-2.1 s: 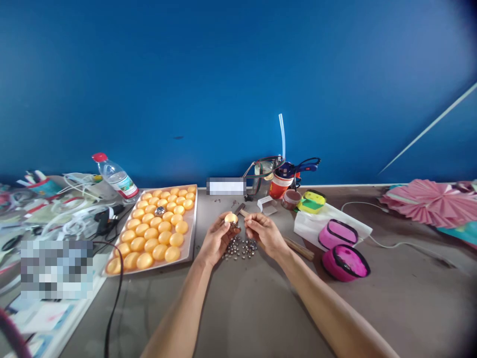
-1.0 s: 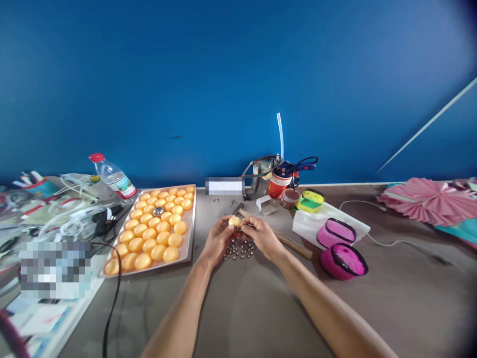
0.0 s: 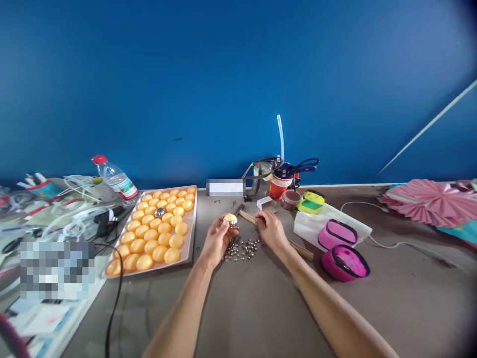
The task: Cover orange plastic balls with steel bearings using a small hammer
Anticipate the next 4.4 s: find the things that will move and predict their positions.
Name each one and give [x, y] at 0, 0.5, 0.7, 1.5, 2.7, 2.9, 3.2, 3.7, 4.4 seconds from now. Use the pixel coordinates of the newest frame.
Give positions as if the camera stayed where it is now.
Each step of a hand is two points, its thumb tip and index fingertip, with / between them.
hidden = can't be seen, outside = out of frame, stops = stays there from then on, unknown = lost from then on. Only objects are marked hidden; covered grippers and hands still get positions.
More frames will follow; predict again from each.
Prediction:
orange ball partly covered with steel studs: [230, 220] [225, 219] [221, 220] [219, 223] [219, 220] [218, 219] [219, 219] [218, 219] [223, 218]
small wooden-handled hammer: [274, 233] [275, 232] [267, 224] [253, 232] [277, 228] stops
left hand: [227, 222]/[230, 217] [216, 217]/[227, 219] [211, 215]/[223, 221] [207, 214]/[217, 223] [215, 218]/[219, 211] [213, 217]/[217, 211] [214, 217]/[217, 210] [214, 217]/[217, 211] [219, 218]/[221, 209]
right hand: [257, 219]/[255, 220] [259, 225]/[258, 222] [258, 220]/[255, 220] [248, 227]/[242, 229] [263, 219]/[261, 219] [261, 223]/[260, 225] [255, 231]/[256, 233] [254, 231]/[247, 230] [252, 240]/[247, 245]

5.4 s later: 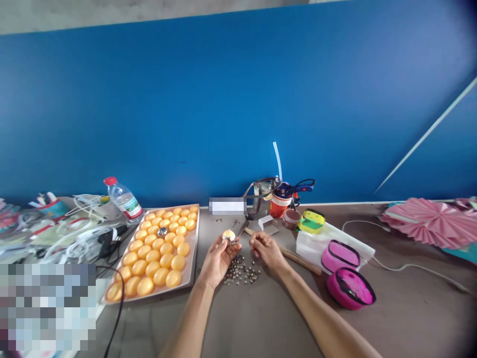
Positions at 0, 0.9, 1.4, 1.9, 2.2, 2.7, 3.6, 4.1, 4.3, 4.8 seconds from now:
orange ball partly covered with steel studs: [229, 237] [238, 241] [238, 241] [239, 244] [238, 241] [229, 237] [233, 239] [233, 240] [235, 240] [238, 242]
left hand: [227, 240]/[230, 236] [237, 246]/[238, 238] [238, 248]/[238, 239] [240, 250]/[237, 240] [236, 245]/[237, 238] [227, 240]/[228, 236] [231, 242]/[232, 236] [232, 243]/[233, 236] [234, 244]/[234, 236] [239, 247]/[238, 237]
right hand: [251, 240]/[253, 243] [244, 246]/[247, 249] [245, 246]/[248, 249] [244, 247]/[249, 248] [248, 245]/[249, 246] [260, 272]/[251, 275] [249, 253]/[250, 251] [249, 252]/[247, 249] [251, 247]/[250, 247] [247, 245]/[248, 246]

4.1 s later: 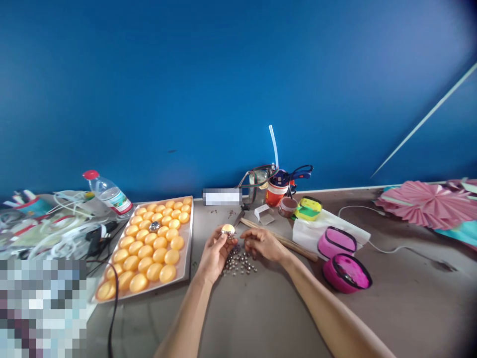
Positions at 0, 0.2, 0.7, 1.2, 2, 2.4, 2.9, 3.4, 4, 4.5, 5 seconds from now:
orange ball partly covered with steel studs: [228, 232] [230, 231] [233, 234] [235, 236] [235, 238] [236, 238] [222, 231] [217, 230] [213, 228] [208, 228] [205, 228]
small wooden-handled hammer: [277, 238] [277, 238] [277, 238] [277, 238] [277, 238] [277, 238] [277, 238] [268, 231] [251, 238] [248, 242] [244, 247]
left hand: [226, 235]/[227, 228] [228, 236]/[229, 228] [234, 239]/[232, 228] [236, 241]/[236, 232] [238, 244]/[237, 232] [240, 244]/[238, 233] [220, 231]/[226, 231] [207, 228]/[221, 233] [205, 227]/[217, 231] [201, 227]/[211, 228] [201, 228]/[213, 230]
right hand: [245, 243]/[242, 240] [246, 238]/[246, 238] [242, 237]/[244, 238] [243, 239]/[243, 241] [244, 242]/[244, 243] [243, 238]/[247, 237] [261, 233]/[260, 228] [261, 227]/[256, 221] [249, 240]/[240, 234] [246, 243]/[238, 238] [241, 249]/[233, 242]

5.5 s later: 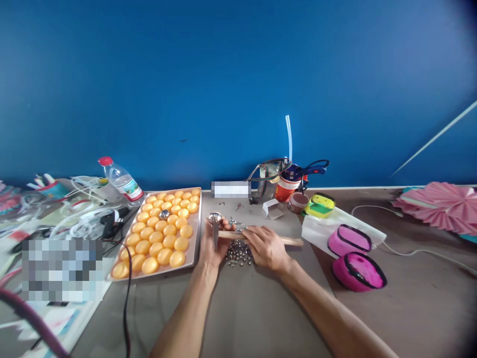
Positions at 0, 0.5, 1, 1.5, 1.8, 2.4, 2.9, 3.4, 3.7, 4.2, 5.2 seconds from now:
orange ball partly covered with steel studs: [215, 218] [214, 219] [215, 219] [215, 218] [217, 218] [227, 219] [230, 220] [235, 223] [235, 223] [236, 223] [241, 226]
small wooden-handled hammer: [255, 238] [267, 230] [283, 232] stops
left hand: [210, 217]/[221, 221] [209, 217]/[217, 219] [214, 220]/[219, 215] [213, 219]/[219, 218] [213, 219]/[220, 218] [225, 223]/[225, 212] [229, 226]/[227, 211] [234, 229]/[232, 217] [233, 228]/[231, 217] [234, 228]/[233, 218] [240, 230]/[241, 222]
right hand: [248, 240]/[241, 234] [259, 228]/[254, 222] [268, 223]/[265, 220] [256, 230]/[251, 228] [244, 243]/[242, 241] [242, 245]/[244, 245] [247, 239]/[244, 242] [247, 237]/[246, 239] [247, 239]/[244, 240] [248, 232]/[246, 231] [248, 232]/[249, 233]

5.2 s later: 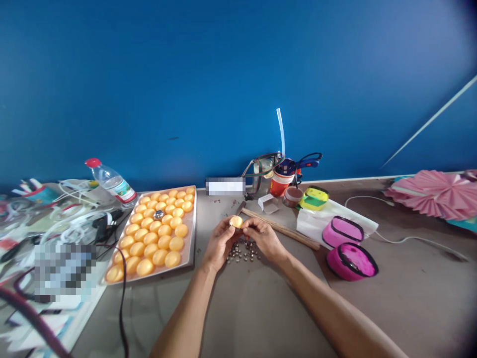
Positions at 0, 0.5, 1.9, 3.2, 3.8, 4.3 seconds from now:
orange ball partly covered with steel studs: [236, 223] [235, 223] [229, 219] [226, 220] [230, 221] [225, 218]
left hand: [234, 228]/[236, 219] [235, 228]/[236, 220] [229, 223]/[230, 214] [225, 221]/[230, 217] [230, 224]/[233, 216] [225, 220]/[228, 214]
right hand: [243, 229]/[244, 230] [243, 228]/[244, 230] [251, 230]/[243, 229] [252, 228]/[250, 228] [251, 222]/[251, 222] [252, 231]/[244, 220]

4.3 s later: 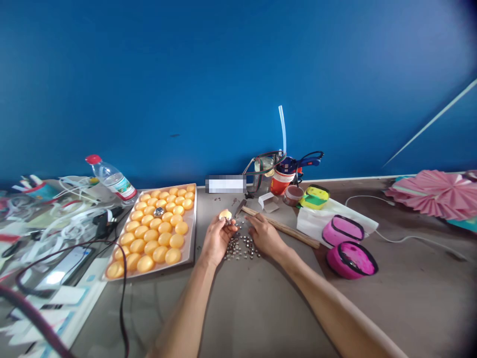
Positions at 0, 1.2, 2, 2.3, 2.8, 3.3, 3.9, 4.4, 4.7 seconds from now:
orange ball partly covered with steel studs: [225, 216] [229, 218] [236, 220] [236, 221] [237, 222] [228, 218] [231, 217] [232, 220] [234, 221]
left hand: [225, 218]/[228, 212] [231, 222]/[232, 212] [237, 226]/[237, 215] [239, 227]/[238, 215] [239, 226]/[239, 215] [231, 221]/[232, 216] [231, 221]/[234, 218] [233, 222]/[237, 217] [234, 222]/[239, 217]
right hand: [253, 229]/[244, 218] [247, 222]/[246, 223] [243, 226]/[243, 228] [244, 226]/[246, 227] [249, 219]/[250, 222] [253, 232]/[244, 229] [250, 234]/[244, 236] [252, 225]/[250, 226] [250, 223]/[247, 225]

